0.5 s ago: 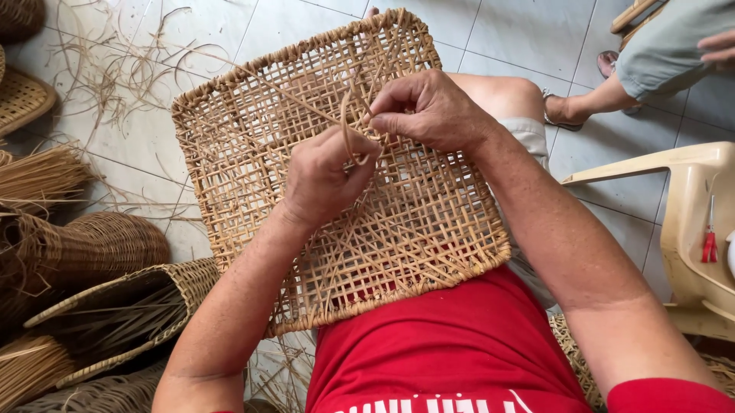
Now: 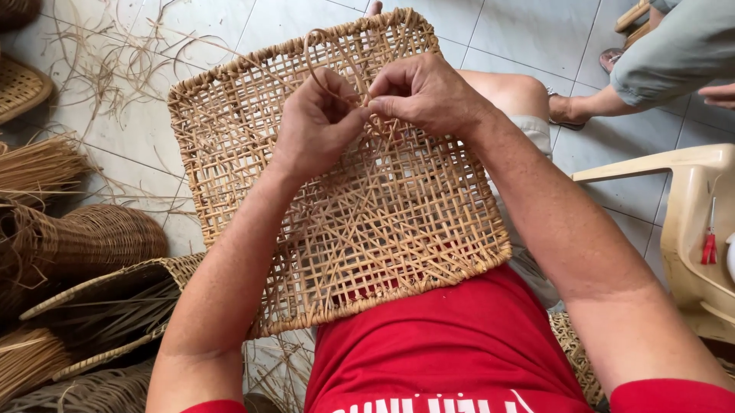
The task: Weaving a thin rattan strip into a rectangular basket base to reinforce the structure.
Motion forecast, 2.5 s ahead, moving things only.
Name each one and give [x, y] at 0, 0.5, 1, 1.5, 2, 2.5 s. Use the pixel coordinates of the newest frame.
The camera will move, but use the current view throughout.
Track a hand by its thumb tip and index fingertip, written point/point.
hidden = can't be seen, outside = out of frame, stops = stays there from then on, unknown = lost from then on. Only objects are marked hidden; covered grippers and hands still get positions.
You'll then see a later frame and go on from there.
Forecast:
thin rattan strip: [335, 55] [319, 71] [320, 62] [319, 54] stops
left hand: [371, 109]/[350, 105] [364, 113]/[355, 104] [357, 117]/[355, 92] stops
right hand: [366, 108]/[371, 113] [370, 104]/[370, 108] [395, 112]/[382, 96] [394, 144]/[390, 141] stops

